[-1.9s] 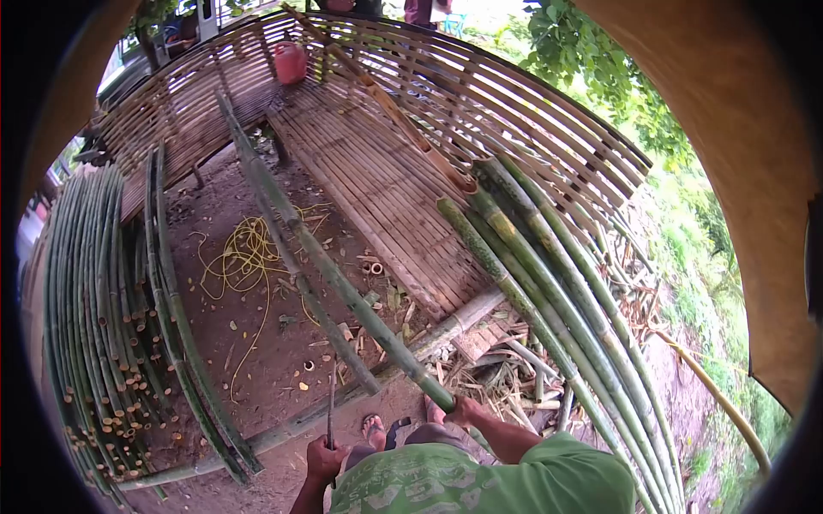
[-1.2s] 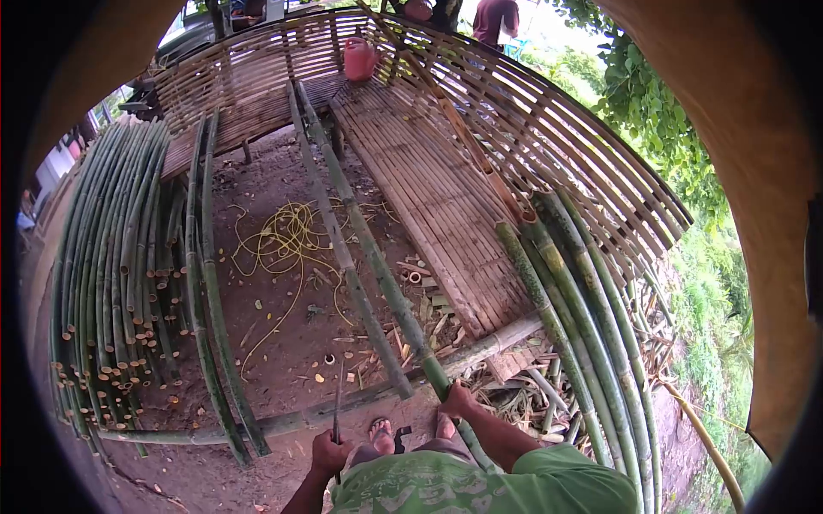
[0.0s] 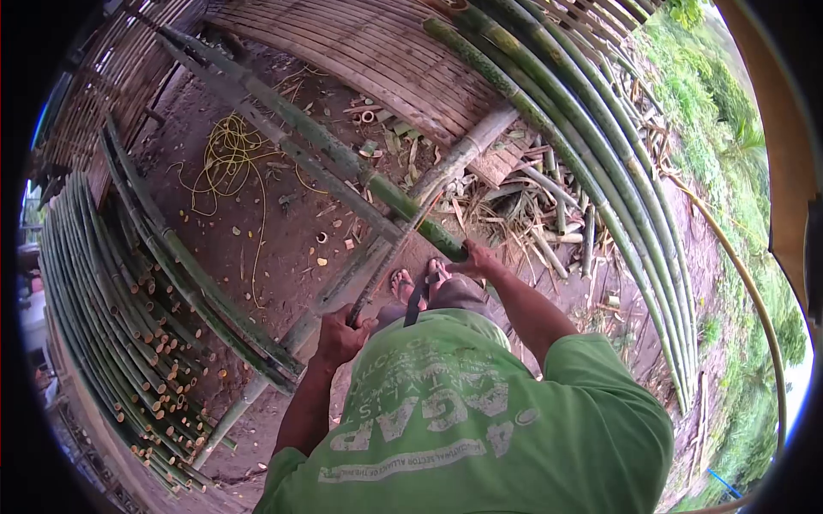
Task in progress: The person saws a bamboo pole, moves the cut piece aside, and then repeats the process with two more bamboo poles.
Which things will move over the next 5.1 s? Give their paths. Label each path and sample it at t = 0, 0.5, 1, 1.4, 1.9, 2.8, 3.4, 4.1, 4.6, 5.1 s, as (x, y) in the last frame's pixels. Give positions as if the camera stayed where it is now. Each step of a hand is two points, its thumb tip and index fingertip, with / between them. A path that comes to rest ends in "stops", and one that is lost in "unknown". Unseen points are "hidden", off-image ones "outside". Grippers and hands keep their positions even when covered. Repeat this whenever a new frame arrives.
bow saw: (392, 254) (394, 238) (398, 240) (394, 239) (410, 249) (435, 252) (419, 275) (446, 239) (446, 236) (435, 249)
green bamboo pole: (328, 144) (317, 134) (309, 128) (312, 127) (319, 140) (329, 153) (329, 151) (335, 157) (331, 166) (330, 167)
left hand: (376, 321)/(356, 326) (370, 297)/(358, 298) (369, 299)/(356, 299) (360, 296)/(350, 297) (369, 316)/(363, 317) (394, 310)/(388, 311) (381, 338)/(375, 342) (412, 291)/(406, 293) (420, 278)/(414, 280) (403, 304)/(393, 306)
right hand: (450, 270)/(463, 250) (425, 223)/(437, 227) (423, 217)/(435, 223) (428, 217)/(439, 227) (437, 234)/(444, 244) (450, 271)/(451, 258) (446, 268)/(450, 255) (447, 272)/(450, 262) (442, 277)/(441, 268) (431, 275)/(441, 269)

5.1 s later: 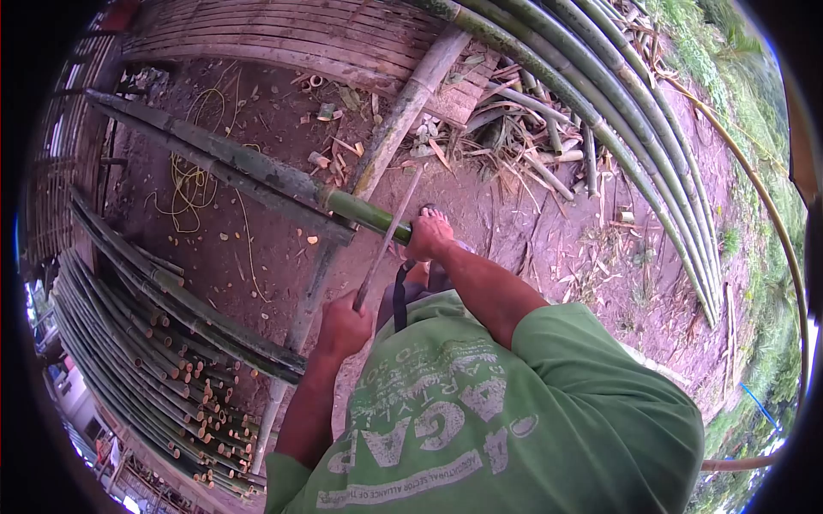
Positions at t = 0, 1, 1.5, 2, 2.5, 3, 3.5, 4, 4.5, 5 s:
bow saw: (390, 234) (407, 209) (380, 272) (398, 229) (397, 227) (385, 273) (336, 353) (261, 377) (262, 370) (268, 399)
green bamboo pole: (264, 167) (255, 163) (261, 156) (262, 152) (264, 151) (256, 139) (218, 135) (195, 216) (184, 208) (174, 247)
left hand: (367, 306)/(357, 311) (393, 267)/(385, 259) (355, 353)/(344, 350) (377, 299)/(372, 294) (374, 296)/(375, 290) (355, 341)/(351, 342) (338, 423)/(333, 433) (315, 433)/(316, 446) (309, 427)/(310, 437) (320, 442)/(323, 451)
right hand: (404, 251)/(415, 239) (410, 250)/(414, 232) (414, 237)/(421, 220) (410, 235)/(422, 221) (409, 225)/(418, 213) (448, 192)/(457, 173) (365, 205)/(364, 159) (322, 338)/(324, 305) (347, 305)/(343, 276) (336, 313)/(323, 286)

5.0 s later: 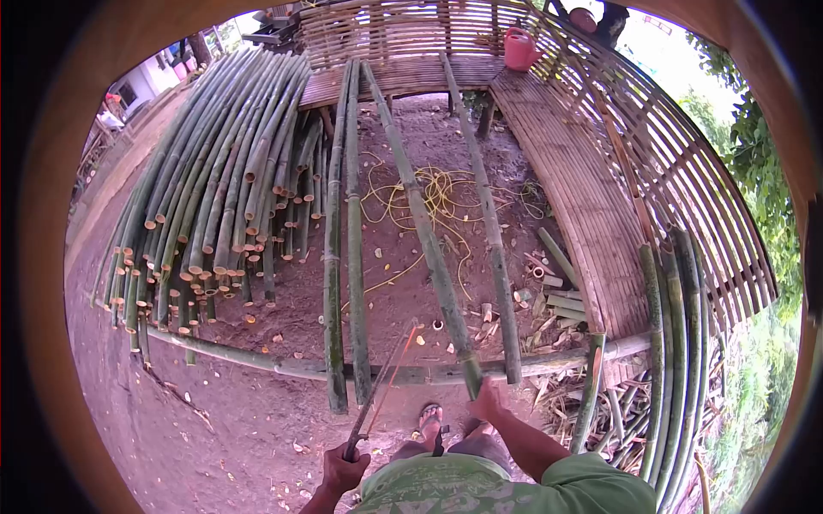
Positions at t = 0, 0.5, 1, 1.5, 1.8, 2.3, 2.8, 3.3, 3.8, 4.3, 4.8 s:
bow saw: (385, 385) (326, 370) (371, 375) (430, 366) (473, 350) (472, 362) (447, 350) (447, 326) (504, 345) (507, 359) (473, 331)
green bamboo pole: (422, 225) (368, 219) stops
green bamboo pole: (588, 398) (588, 398) (589, 403) (577, 394) (603, 301) (561, 280) (567, 236) (578, 213) (592, 227) (561, 246) (534, 252)
left hand: (368, 456)/(355, 462) (337, 455)/(323, 467) (361, 411)/(356, 412) (419, 409)/(411, 410) (457, 401)/(450, 403) (458, 416)/(451, 418) (450, 405)/(439, 411) (450, 393)/(438, 400) (490, 386)/(480, 385) (493, 398)/(482, 397) (446, 386)/(433, 384)
right hand: (470, 403)/(485, 382) (371, 410)/(374, 390) (565, 439)/(584, 431) (566, 446)/(576, 443) (608, 365)/(628, 355) (561, 439)/(566, 434) (573, 304)/(582, 300) (568, 334)/(589, 307) (620, 380)/(637, 364) (584, 413)/(591, 407) (544, 400)/(561, 386)

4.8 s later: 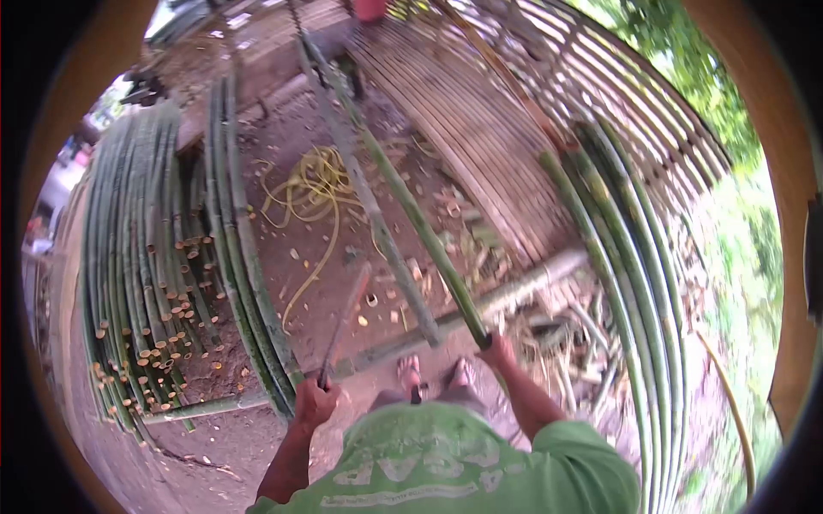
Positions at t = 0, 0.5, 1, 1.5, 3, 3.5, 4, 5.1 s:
bow saw: (345, 324) (425, 344) (438, 344) (432, 351) (460, 358) (472, 352) (446, 364) (438, 370)
green bamboo pole: (409, 206) (418, 243) (426, 245) (438, 244) (482, 257) (469, 256) (465, 247) (441, 243)
left hand: (338, 386)/(325, 388) (385, 390)/(371, 386) (392, 383)/(382, 380) (380, 386)/(373, 384) (414, 393)/(407, 391) (442, 375)/(438, 373) (406, 395)/(400, 392) (398, 400)/(398, 394)
right hand: (476, 354)/(492, 333) (468, 389)/(480, 381) (460, 344)/(463, 348) (466, 341)/(467, 353) (477, 363)/(476, 360) (461, 371)/(461, 367) (456, 374)/(457, 368) (452, 369)/(457, 366)

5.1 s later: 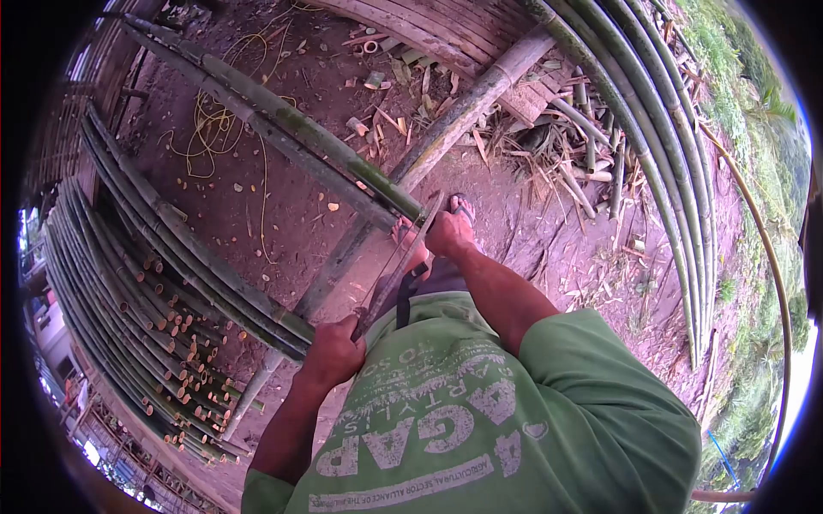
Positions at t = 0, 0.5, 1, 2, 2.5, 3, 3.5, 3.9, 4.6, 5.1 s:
bow saw: (401, 263) (427, 214) (390, 274) (449, 223) (434, 274) (364, 330) (310, 407) (313, 413) (311, 436) (295, 411)
green bamboo pole: (283, 116) (271, 125) (273, 121) (338, 50) (338, 50) (253, 65) (201, 208) (210, 194) (189, 282) (152, 278)
short bamboo offcut: hidden hidden hidden (488, 242) (769, 102) hidden hidden hidden hidden hidden
left hand: (368, 329)/(367, 318) (389, 271)/(386, 268) (350, 337)/(345, 336) (415, 279)/(410, 273) (404, 337)/(394, 335) (403, 404)/(395, 421) (367, 438)/(368, 444) (366, 446)/(368, 453) (380, 466)/(386, 470) (362, 441)/(362, 450)
right hand: (430, 236)/(436, 228) (429, 232)/(439, 223) (433, 231)/(439, 217) (497, 259)/(495, 246) (725, 114)/(733, 84) (425, 179)/(428, 138) (355, 330)/(351, 301) (406, 296)/(402, 269) (354, 348)/(350, 319) (365, 312)/(354, 295)

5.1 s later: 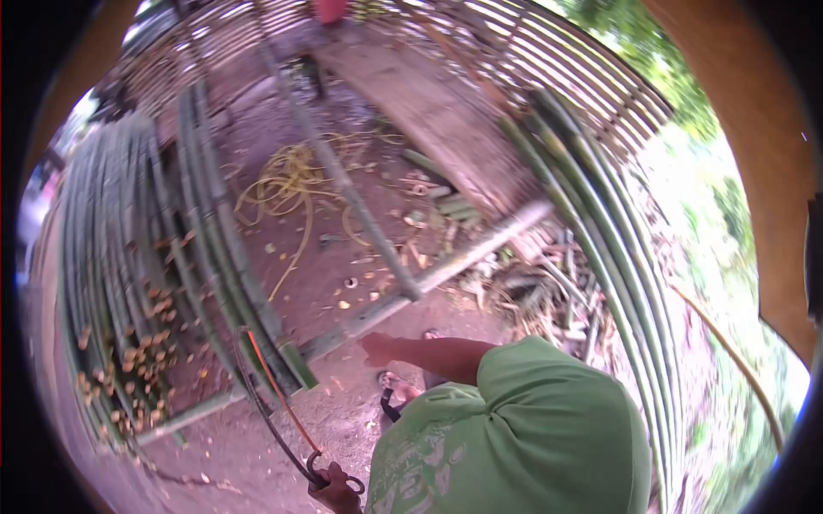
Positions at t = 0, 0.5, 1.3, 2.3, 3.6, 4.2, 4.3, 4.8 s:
bow saw: (276, 405) (364, 314) (429, 281) (375, 272) (465, 195) (423, 182) (419, 179) (401, 169)
mottled green bamboo pole: (594, 257) (594, 257) (532, 221) (420, 129) (423, 161) (411, 154) (411, 154) (423, 185)
left hand: (330, 464)/(326, 474) (372, 382)/(363, 386) (424, 334)/(414, 339) (382, 344)/(373, 352) (450, 254)/(449, 250) (401, 230)/(400, 228) (399, 225)/(399, 223) (381, 209)/(377, 210)
right hand: (370, 361)/(365, 346) (583, 301)/(595, 288) (581, 292)/(588, 281) (442, 118)/(458, 97) (556, 324)/(559, 306) (543, 317)/(550, 303) (540, 314)/(546, 300) (507, 303)/(516, 289)

